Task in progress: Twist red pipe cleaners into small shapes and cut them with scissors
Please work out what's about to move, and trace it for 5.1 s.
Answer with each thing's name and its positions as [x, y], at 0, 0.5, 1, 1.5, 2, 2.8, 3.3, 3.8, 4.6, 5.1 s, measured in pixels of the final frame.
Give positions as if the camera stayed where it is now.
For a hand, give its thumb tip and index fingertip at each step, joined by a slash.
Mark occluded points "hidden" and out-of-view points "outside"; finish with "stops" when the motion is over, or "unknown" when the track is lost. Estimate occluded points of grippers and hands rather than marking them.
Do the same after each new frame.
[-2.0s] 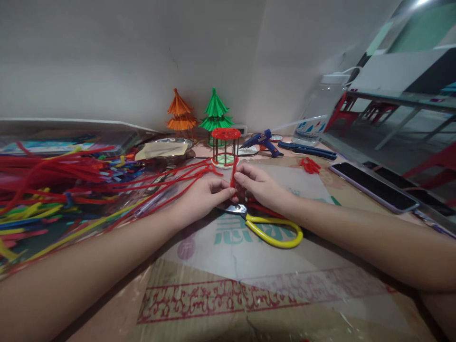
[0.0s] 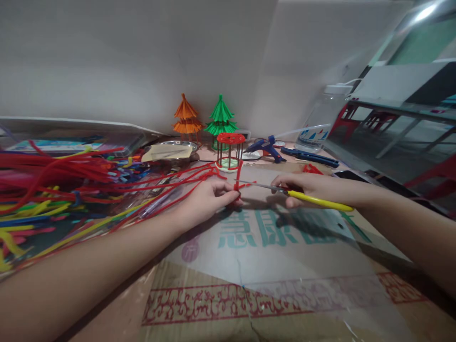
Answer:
scissors with yellow and red handles: [292, 194] [291, 198] [291, 198] [290, 198] [290, 199] [272, 216] [268, 221] stops
short red pipe cleaner piece: [237, 185] [238, 188] [238, 189] [238, 189] [237, 187] [222, 178] [226, 188] [228, 190] [234, 180] [234, 182]
left hand: [240, 194]/[239, 199] [240, 196]/[240, 202] [242, 197]/[241, 204] [241, 197]/[242, 204] [241, 195]/[239, 201] [227, 181]/[228, 173] [230, 182]/[232, 181] [234, 182]/[231, 182] [236, 186]/[236, 193] [236, 187]/[237, 194]
right hand: [284, 206]/[274, 194] [281, 212]/[271, 202] [282, 212]/[272, 204] [279, 212]/[270, 202] [277, 211]/[274, 208] [278, 220]/[259, 210] [254, 181]/[243, 181] [243, 184]/[240, 186] [233, 181]/[238, 183] [233, 183]/[238, 184]

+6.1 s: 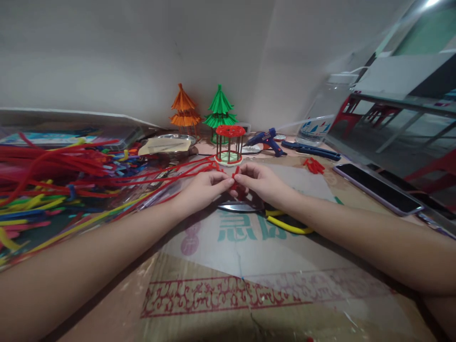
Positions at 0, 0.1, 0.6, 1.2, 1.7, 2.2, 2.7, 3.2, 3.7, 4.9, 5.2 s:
short red pipe cleaner piece: [235, 175] [235, 175] [235, 176] [235, 176] [235, 178] [237, 184] [231, 173] [235, 186] [235, 186] [233, 172] [236, 175]
left hand: [238, 181]/[236, 189] [238, 181]/[236, 190] [238, 181]/[236, 191] [238, 184]/[238, 190] [240, 186]/[240, 193] [241, 191]/[241, 200] [234, 179]/[231, 186] [237, 187]/[234, 193] [237, 187]/[234, 193] [236, 181]/[232, 188] [238, 185]/[235, 192]
right hand: [232, 177]/[238, 179] [233, 177]/[238, 178] [234, 176]/[240, 177] [233, 177]/[238, 179] [234, 170]/[236, 175] [233, 173]/[239, 181] [231, 190]/[239, 177] [232, 192]/[237, 185] [232, 193]/[236, 185] [236, 173]/[236, 178] [233, 178]/[235, 181]

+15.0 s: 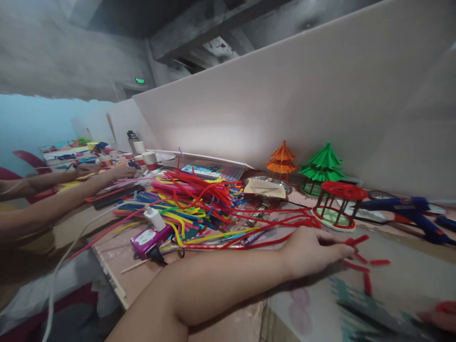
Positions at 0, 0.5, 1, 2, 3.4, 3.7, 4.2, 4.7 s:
blue hot glue gun: [412, 211] [412, 211] [408, 211] outside outside outside outside [384, 201]
short red pipe cleaner piece: [355, 243] [353, 242] [349, 244] [447, 237] [454, 271] [434, 254] [426, 251] [362, 247]
left hand: [357, 252]/[356, 249] [351, 248]/[358, 251] [356, 252]/[352, 263] [432, 235]/[418, 236] [415, 260]/[411, 254] [405, 247]/[404, 238] [406, 244]/[399, 245] [365, 256]/[363, 266]

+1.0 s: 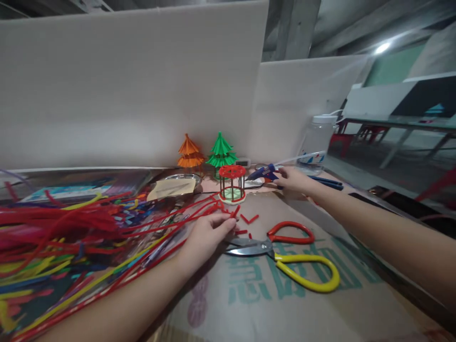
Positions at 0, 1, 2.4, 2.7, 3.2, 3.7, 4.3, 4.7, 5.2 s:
blue hot glue gun: [267, 174] [291, 151] [288, 165] [284, 164] [285, 160] [257, 171] [257, 173] [260, 174] [260, 176]
short red pipe cleaner piece: [234, 215] [262, 192] [267, 213] [260, 205] [258, 205] [239, 214] [232, 211] stops
left hand: [237, 220]/[238, 229] [255, 194]/[254, 196] [251, 215]/[254, 210] [247, 208]/[249, 200] [247, 206]/[249, 206] [240, 221]/[242, 228] [237, 214]/[238, 220] stops
right hand: [272, 183]/[274, 175] [277, 167]/[272, 178] [273, 176]/[282, 201] [271, 180]/[270, 191] [273, 173]/[271, 176] [256, 181]/[261, 179] [258, 182]/[260, 180] [261, 184]/[264, 179] [272, 190]/[273, 188]

